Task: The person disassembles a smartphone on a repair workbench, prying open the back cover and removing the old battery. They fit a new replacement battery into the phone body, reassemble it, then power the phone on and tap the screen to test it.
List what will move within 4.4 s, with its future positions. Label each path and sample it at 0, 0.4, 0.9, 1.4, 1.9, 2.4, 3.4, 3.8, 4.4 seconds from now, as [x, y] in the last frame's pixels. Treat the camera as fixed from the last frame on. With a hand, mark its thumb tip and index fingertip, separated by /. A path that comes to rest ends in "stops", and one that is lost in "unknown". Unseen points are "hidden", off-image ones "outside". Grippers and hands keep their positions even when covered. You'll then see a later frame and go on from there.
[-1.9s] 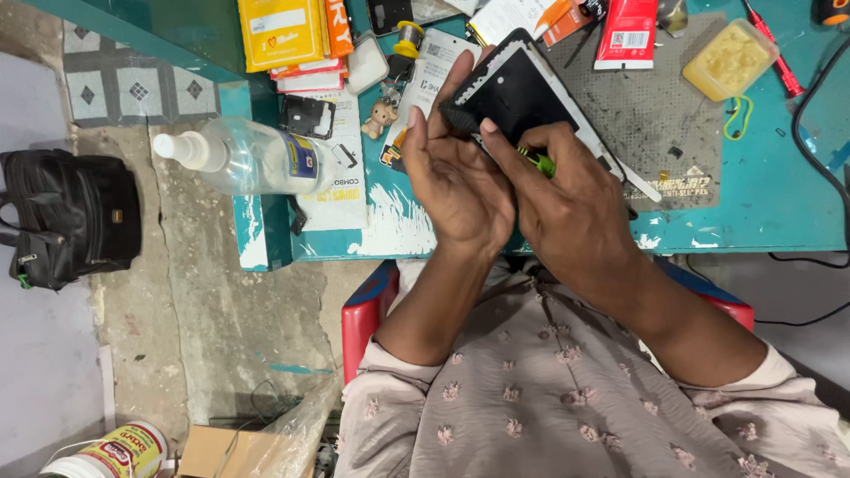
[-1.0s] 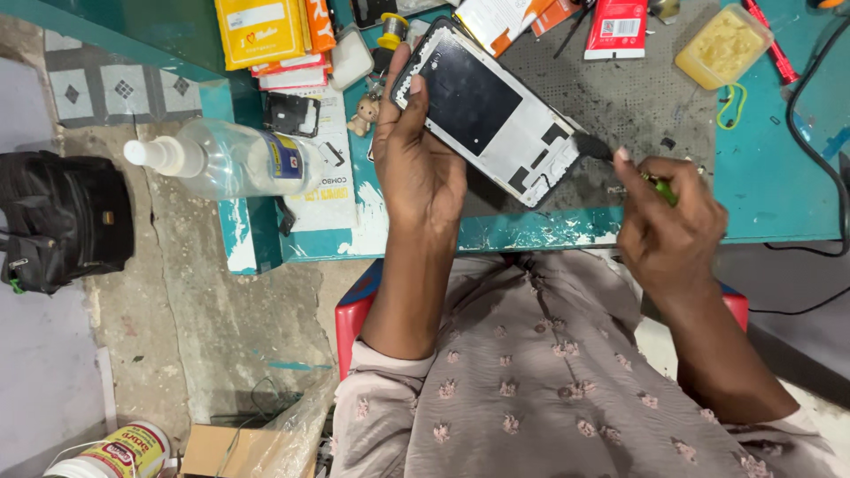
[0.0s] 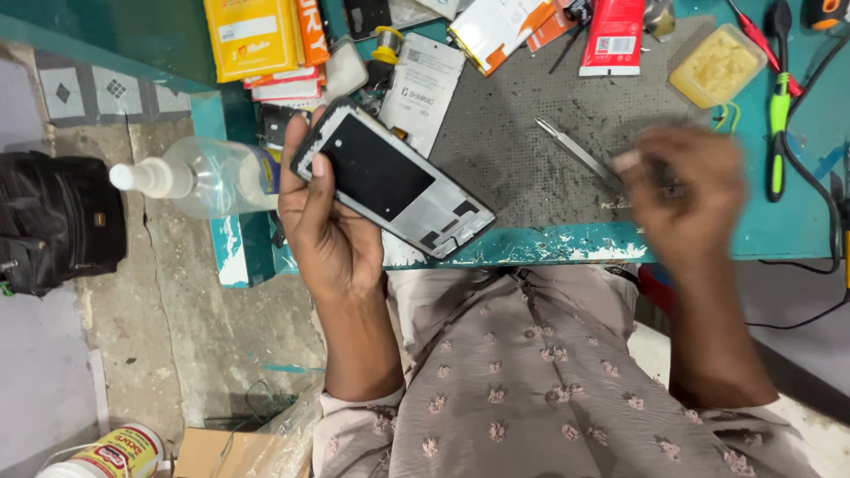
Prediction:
smartphone body frame: [390, 179] [431, 186] [537, 147] [569, 134] [573, 128] [573, 128] [571, 128] [572, 128] [585, 116]
metal tweezers: [579, 153] [676, 93] [683, 115] stops
yellow Meetoo screen box: [252, 36] [252, 36] [252, 36] [252, 36] [252, 36] [252, 36] [280, 27] [269, 27] [537, 175]
left hand: [320, 163]/[300, 120] [376, 158]/[362, 118] [471, 126]/[457, 77] [489, 203]/[473, 180] [490, 196]/[486, 213] [328, 53]/[261, 18] [315, 8]/[212, 0] [309, 13]/outside [479, 237]/[440, 103]
right hand: [627, 165]/[642, 156] [673, 137]/[676, 131] [579, 201]/[595, 182] [596, 201]/[606, 179] [643, 173]/[654, 186] [644, 170]/[652, 179] [608, 188]/[613, 172] [607, 188]/[614, 169] [622, 170]/[586, 118]

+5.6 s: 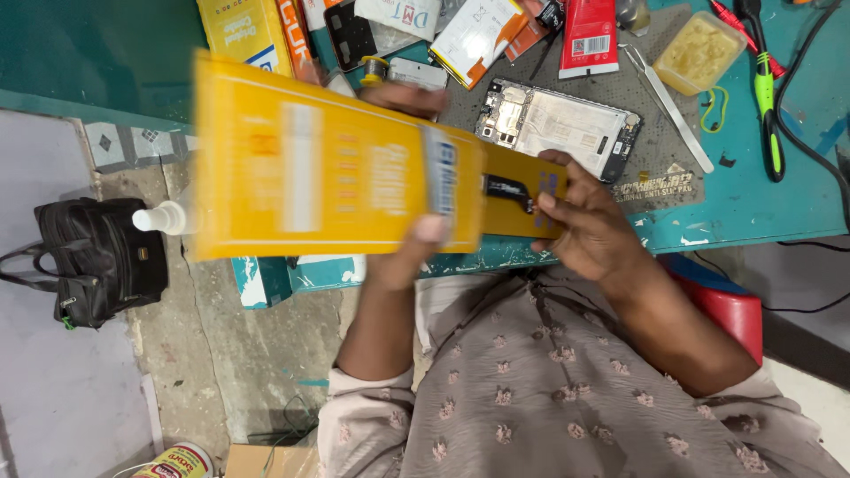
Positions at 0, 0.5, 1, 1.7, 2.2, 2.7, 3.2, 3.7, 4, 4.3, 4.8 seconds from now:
smartphone body frame: [558, 130] [558, 130] [558, 130] [558, 130] [558, 130] [543, 128] [509, 173] [511, 165] [501, 163] stops
yellow Meetoo screen box: [339, 166] [368, 28] [376, 75] stops
replacement screen with yellow backing: [523, 194] [568, 144] [522, 197] [580, 185] [751, 114] [753, 130] [716, 132] [706, 140] [700, 148] [697, 149] [701, 139]
left hand: [457, 202]/[340, 79] [394, 83]/outside [511, 242]/[464, 136] [548, 223]/[501, 144] [616, 211]/[576, 89] [637, 166]/[630, 108] [517, 186]/[507, 170] [576, 197]/[502, 123] [526, 211]/[479, 124] [517, 175]/[487, 172] [514, 208]/[486, 130]
right hand: [547, 200]/[539, 159] [609, 167]/[624, 127] [604, 212]/[570, 165] [592, 236]/[621, 132] [751, 161]/[763, 79] [792, 169]/[761, 93] [764, 159]/[736, 98] [753, 172]/[713, 103] [737, 179]/[697, 115] [735, 176]/[682, 121] [731, 186]/[694, 119]

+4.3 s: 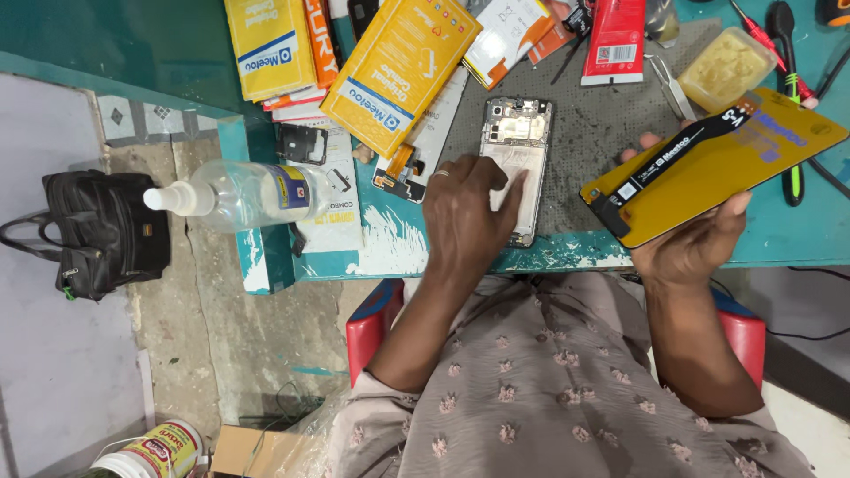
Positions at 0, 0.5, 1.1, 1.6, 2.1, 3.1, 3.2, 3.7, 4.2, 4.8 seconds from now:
smartphone body frame: [514, 170] [515, 166] [510, 156] [456, 156] [434, 143] [442, 137] [439, 136] [468, 140] [501, 153] [514, 155]
replacement screen with yellow backing: [713, 166] [718, 156] [723, 159] [726, 172] [728, 235] [706, 186] [698, 189] [697, 164] [676, 153] [615, 158]
left hand: [529, 179]/[498, 174] [523, 212]/[501, 131] [510, 219]/[508, 125] [431, 203]/[476, 101] [437, 205]/[449, 82] [461, 203]/[434, 85] [459, 204]/[433, 84] [489, 205]/[449, 85] [512, 235]/[447, 113] [518, 239]/[451, 113]
right hand: [750, 196]/[701, 136] [746, 206]/[713, 136] [728, 212]/[701, 141] [711, 247]/[736, 168] [634, 304]/[800, 248] [615, 280]/[819, 227] [611, 278]/[817, 232] [620, 268]/[834, 191] [597, 245]/[759, 100] [575, 260]/[735, 93]

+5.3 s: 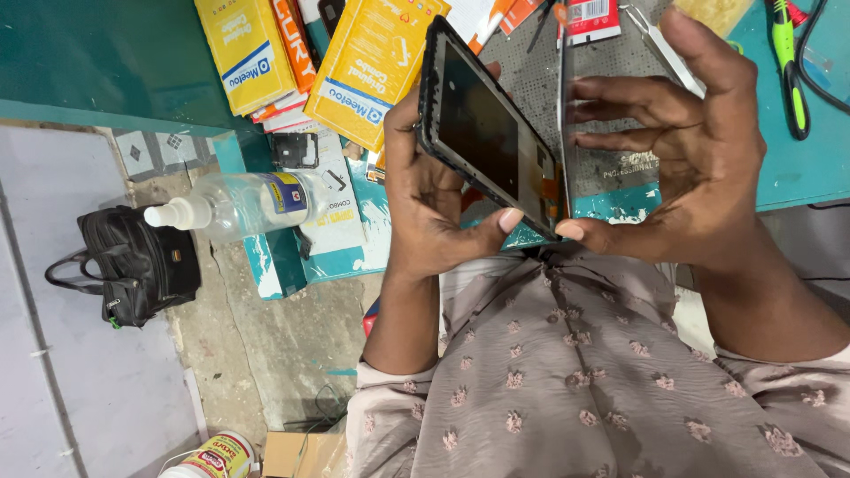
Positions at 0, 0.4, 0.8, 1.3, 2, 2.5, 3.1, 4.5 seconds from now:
smartphone body frame: [489, 130] [486, 128] [477, 125] [481, 125] [494, 112] [491, 128] [492, 153] [488, 166]
replacement screen with yellow backing: [564, 117] [545, 116] [520, 126] [513, 127] [496, 103] [509, 140] hidden hidden
left hand: [519, 216]/[441, 103] [523, 221]/[447, 104] [530, 216]/[459, 100] [532, 209]/[468, 97] [463, 141]/[440, 63] [368, 150]/[463, 57] [408, 205]/[499, 94] [416, 233]/[500, 106]
right hand: [566, 233]/[678, 30] [558, 232]/[635, 36] [552, 234]/[569, 89] [546, 233]/[538, 150] [583, 186]/[581, 153] [585, 174]/[565, 155] [528, 180]/[540, 131] [514, 176]/[510, 154]

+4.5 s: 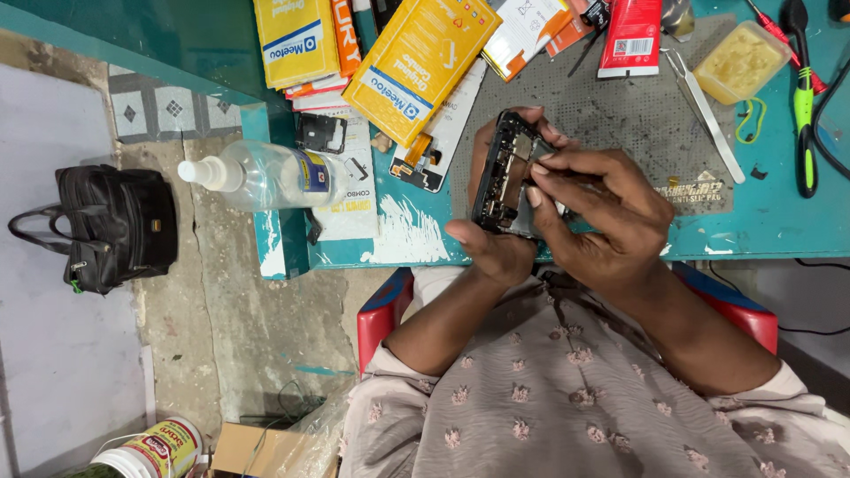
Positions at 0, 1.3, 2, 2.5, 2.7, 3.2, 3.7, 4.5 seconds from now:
smartphone body frame: [515, 178] [529, 184] [538, 186] [524, 186] [509, 168] [523, 181] [532, 191] [536, 192]
replacement screen with yellow backing: hidden hidden hidden hidden [527, 182] [528, 189] [538, 201] [541, 200]
left hand: [438, 232]/[532, 123] [492, 260]/[543, 132] [503, 250]/[550, 135] [480, 251]/[540, 133] [395, 182]/[520, 100] [412, 98]/[512, 62] [429, 94]/[542, 67] [437, 102]/[551, 75]
right hand: [536, 192]/[538, 169] [557, 210]/[541, 185] [566, 182]/[554, 178] [544, 206]/[537, 191] [585, 204]/[571, 189] [577, 279]/[583, 231] [575, 303]/[580, 265] [575, 291]/[586, 269]

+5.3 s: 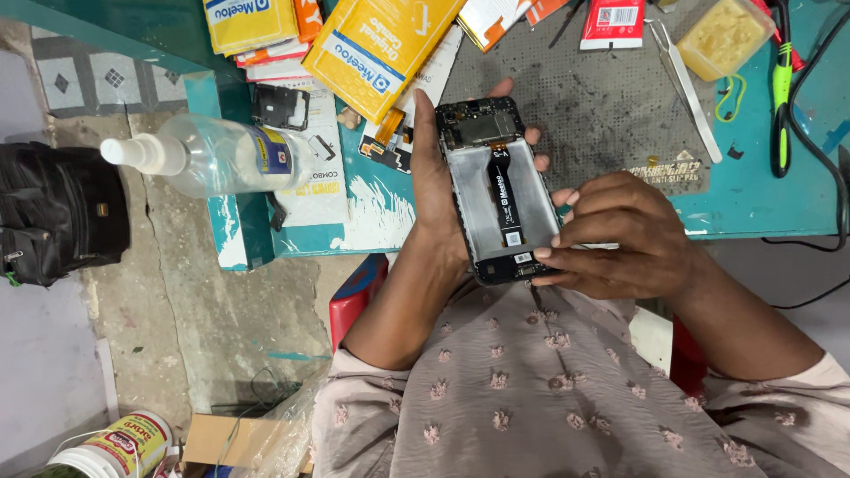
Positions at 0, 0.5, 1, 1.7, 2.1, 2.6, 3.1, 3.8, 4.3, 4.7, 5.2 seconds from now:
smartphone body frame: [501, 190] [459, 192] [436, 195] [433, 178] [456, 175] [461, 172] [477, 188] [481, 200] [487, 199] [482, 173] [479, 164]
replacement screen with yellow backing: [505, 197] [465, 200] [442, 203] [445, 186] [474, 188] [485, 188] hidden hidden hidden hidden hidden
white and orange phone battery: [493, 19] [493, 19] [502, 15] outside [632, 7] [624, 99] [509, 227] [509, 240] [504, 242] [498, 213] [477, 191]
left hand: [411, 101]/[510, 82] [361, 121]/[454, 78] [340, 139]/[422, 92] [321, 138]/[431, 79] [346, 151]/[459, 83] [356, 167]/[456, 87] [406, 263]/[483, 106] [445, 285]/[501, 109] [463, 289]/[506, 110] [397, 193]/[486, 95] [370, 129]/[471, 68]
right hand: [535, 283]/[540, 254] [536, 164]/[539, 143] [535, 46]/outside outside outside/[601, 2] [696, 93]/[617, 26] [508, 257]/[523, 157] [514, 267]/[521, 170] [513, 272]/[517, 173] [506, 237]/[527, 165] [504, 272]/[509, 193]

